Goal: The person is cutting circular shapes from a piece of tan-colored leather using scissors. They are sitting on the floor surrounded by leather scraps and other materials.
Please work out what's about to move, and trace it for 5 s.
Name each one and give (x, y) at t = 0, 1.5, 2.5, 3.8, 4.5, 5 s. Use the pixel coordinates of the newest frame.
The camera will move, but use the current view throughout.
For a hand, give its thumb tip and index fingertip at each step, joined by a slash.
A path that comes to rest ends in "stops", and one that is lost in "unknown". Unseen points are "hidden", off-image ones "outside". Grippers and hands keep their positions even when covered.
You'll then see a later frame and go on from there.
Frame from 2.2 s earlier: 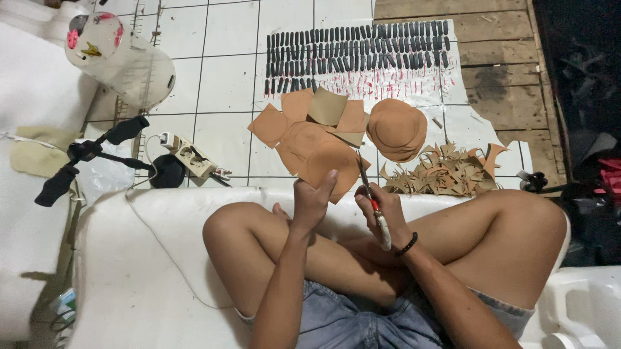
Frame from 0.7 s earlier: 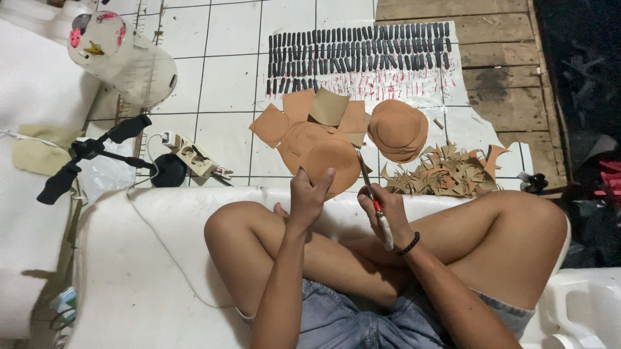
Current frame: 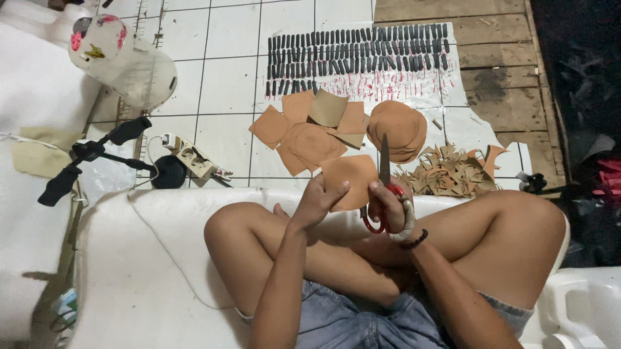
red-handled scissors: (385, 184) (374, 195) stops
tan leather piece with traced circle: (349, 181) (341, 168) (339, 168) (338, 168) (331, 164) (336, 166)
left hand: (348, 183)/(347, 178) (346, 171)/(340, 158) (347, 177)/(332, 154) (353, 176)/(346, 163) (343, 173)/(337, 173) (345, 178)/(336, 171)
right hand: (374, 185)/(371, 189) (363, 191)/(357, 202) (361, 191)/(357, 204) (363, 187)/(358, 205) (360, 192)/(357, 201) (361, 192)/(355, 198)

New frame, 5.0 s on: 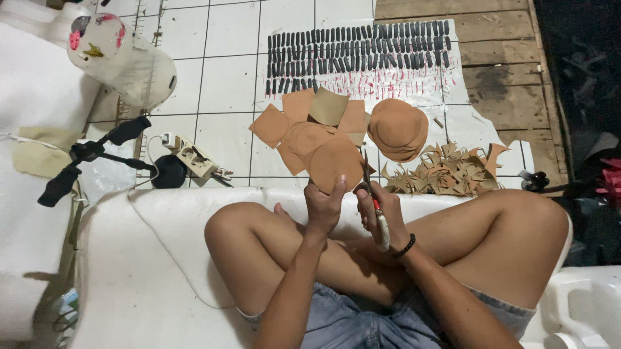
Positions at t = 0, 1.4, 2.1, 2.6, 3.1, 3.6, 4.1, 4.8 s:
left hand: (345, 178)/(336, 171) (331, 174)/(321, 163) (338, 168)/(342, 174) (342, 171)/(344, 182) (344, 167)/(345, 180) (336, 163)/(338, 176) (351, 175)/(346, 166) (354, 178)/(351, 167)

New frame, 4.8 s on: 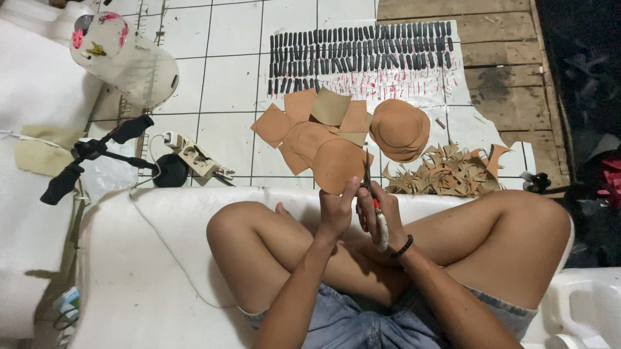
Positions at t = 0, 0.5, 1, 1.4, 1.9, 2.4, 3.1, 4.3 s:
left hand: (355, 177)/(353, 167) (349, 174)/(349, 189) (352, 176)/(346, 162) (348, 173)/(348, 170) (355, 171)/(355, 171) (347, 173)/(348, 173) (350, 172)/(350, 175) (342, 165)/(344, 180)

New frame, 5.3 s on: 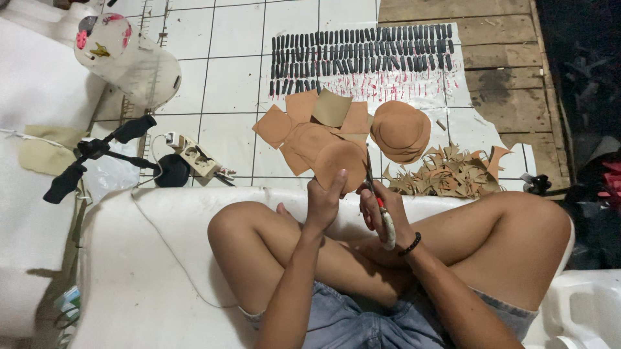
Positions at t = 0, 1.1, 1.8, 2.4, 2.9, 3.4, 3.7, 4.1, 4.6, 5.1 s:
left hand: (343, 171)/(343, 182) (346, 168)/(345, 185) (341, 167)/(339, 178) (343, 170)/(344, 170) (350, 172)/(344, 165) (344, 171)/(342, 172) (352, 172)/(352, 179) (346, 173)/(345, 178) (346, 172)/(342, 172) (352, 172)/(352, 173)

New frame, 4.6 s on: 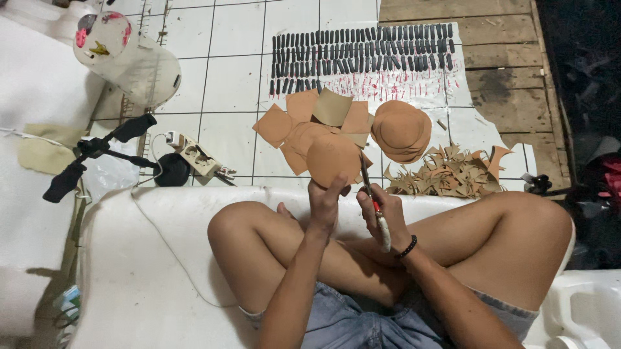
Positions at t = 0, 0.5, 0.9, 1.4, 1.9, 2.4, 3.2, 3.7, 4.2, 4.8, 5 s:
red-handled scissors: (373, 199) (372, 196) (372, 198) (370, 199) (377, 195) (379, 195) (377, 194) (417, 153) (418, 168) (414, 164) (412, 165)
tan leather piece with traced circle: (334, 161) (338, 166) (334, 164) (330, 162) (342, 166) (343, 166) (338, 163) (388, 135) (401, 130) stops
tan leather square with traced circle: (304, 139) (304, 139) (304, 139) (304, 139) (304, 139) (304, 139) (304, 139) (304, 139) (304, 139) (318, 149) (319, 148)
left hand: (347, 171)/(342, 172) (353, 172)/(353, 173) (347, 172)/(346, 174) (340, 171)/(337, 176) (352, 176)/(348, 182) (353, 177)/(350, 185) (346, 172)/(343, 179) (357, 172)/(347, 149) (317, 149)/(312, 137) (309, 148)/(299, 139) (307, 143)/(300, 134)
right hand: (362, 193)/(360, 201) (363, 192)/(356, 201) (362, 191)/(357, 198) (360, 193)/(358, 202) (367, 190)/(360, 203) (369, 189)/(363, 202) (366, 188)/(366, 198) (405, 147)/(401, 159) (405, 159)/(408, 169) (402, 161)/(401, 173) (397, 163)/(397, 177)

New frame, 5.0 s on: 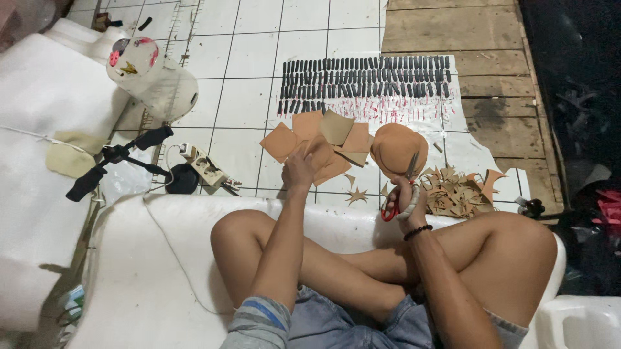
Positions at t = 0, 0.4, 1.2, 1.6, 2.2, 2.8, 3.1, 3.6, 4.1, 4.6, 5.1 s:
red-handled scissors: (407, 181) (397, 188) (385, 186) (381, 195) (369, 205) stops
tan leather square with traced circle: (314, 155) (313, 161) (348, 202) (330, 185) (334, 170) (333, 172) (329, 172) (327, 164) stops
left hand: (310, 157)/(304, 150) (296, 156)/(290, 144) (349, 189)/(339, 193) (327, 178)/(327, 183) (332, 174)/(331, 182) (332, 177)/(329, 182) (327, 175)/(324, 176) (320, 171)/(319, 165) (343, 175)/(343, 190) (340, 174)/(339, 188) (335, 177)/(335, 192)
right hand: (392, 179)/(393, 192) (383, 183)/(383, 195) (367, 185)/(369, 185) (365, 197)/(364, 190) (357, 207)/(359, 208) (361, 205)/(364, 205) (359, 207)/(359, 207) (357, 207)/(358, 209) (354, 202)/(353, 206) (358, 200)/(358, 205) (359, 201)/(358, 203)

